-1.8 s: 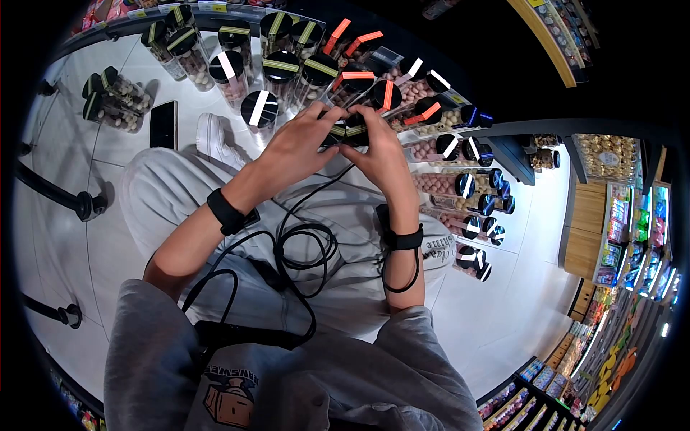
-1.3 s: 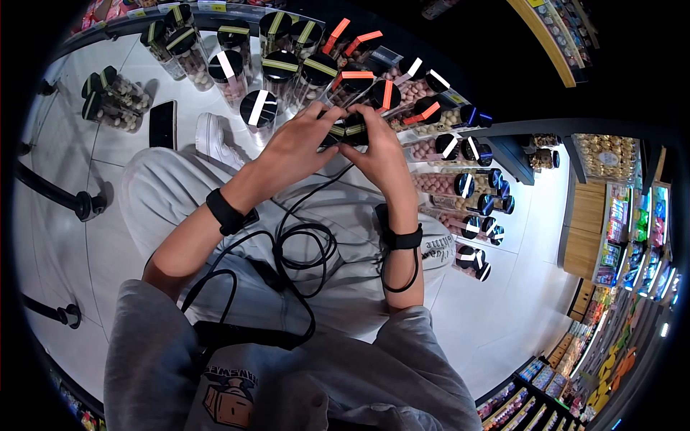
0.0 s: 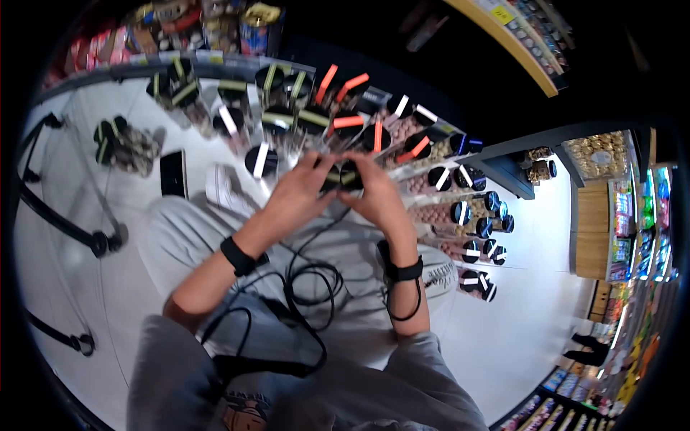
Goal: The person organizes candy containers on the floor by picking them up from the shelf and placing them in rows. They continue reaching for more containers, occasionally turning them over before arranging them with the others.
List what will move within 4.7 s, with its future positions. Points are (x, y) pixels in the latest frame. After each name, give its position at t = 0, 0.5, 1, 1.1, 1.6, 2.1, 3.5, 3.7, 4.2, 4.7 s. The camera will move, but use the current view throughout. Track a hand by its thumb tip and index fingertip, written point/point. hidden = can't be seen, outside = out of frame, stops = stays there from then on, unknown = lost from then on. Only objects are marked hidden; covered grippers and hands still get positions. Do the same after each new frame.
candy jar with green-striped black lid: (349, 177) (347, 177) (335, 176) stops
left hand: (332, 194)/(337, 159) (336, 196)/(340, 153) (443, 247)/(478, 210) (477, 226)/(490, 183) (457, 62)/(457, 47) (458, 21)/(469, 10) (448, 24)/(439, 24) (446, 25)/(437, 27) (459, 32)/(450, 34) (433, 9)/(429, 5)
right hand: (342, 194)/(347, 154) (348, 198)/(360, 162) (344, 205)/(355, 158) (331, 197)/(347, 149) (300, 203)/(303, 164) (326, 191)/(326, 160) (320, 185)/(320, 162) stops

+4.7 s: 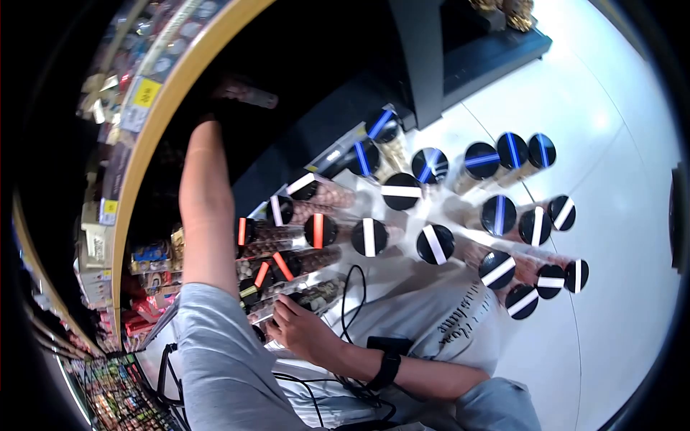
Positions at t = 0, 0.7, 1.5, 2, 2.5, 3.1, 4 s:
pink candy jar with white-striped lid: (250, 95) (252, 105) (230, 386) (233, 340) (258, 318) (271, 337) (366, 269)
pink candy jar with white-striped lid: hidden hidden outside (182, 427) (205, 419) (225, 418) (273, 385)
left hand: (225, 71)/(222, 70) (248, 120)/(234, 97) outside (160, 420)/(122, 420) (157, 410)/(127, 395) (168, 383)/(154, 373) (260, 399)/(224, 274)
right hand: (283, 333)/(271, 321) (286, 334)/(267, 318) (266, 414)/(223, 389) (250, 402)/(230, 371) (252, 393)/(239, 351) (264, 399)/(248, 363) (320, 332)/(298, 290)

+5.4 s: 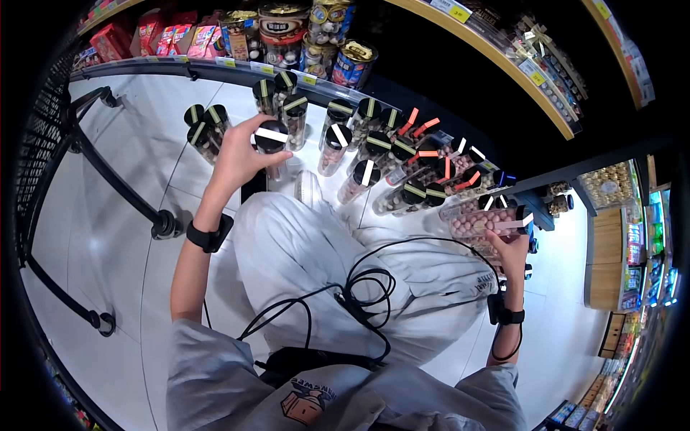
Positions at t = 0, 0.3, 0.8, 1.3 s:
pink candy jar with white-striped lid: (487, 224) (473, 218) (446, 215) (441, 216)
pink candy jar with white-striped lid: (273, 149) (278, 158) stops
left hand: (288, 154)/(275, 125) (287, 165)/(281, 139) (285, 169)/(282, 145) (287, 174)/(292, 143)
right hand: (485, 234)/(495, 218) (483, 226)/(493, 212) (450, 223)/(464, 204) (446, 225)/(460, 203)

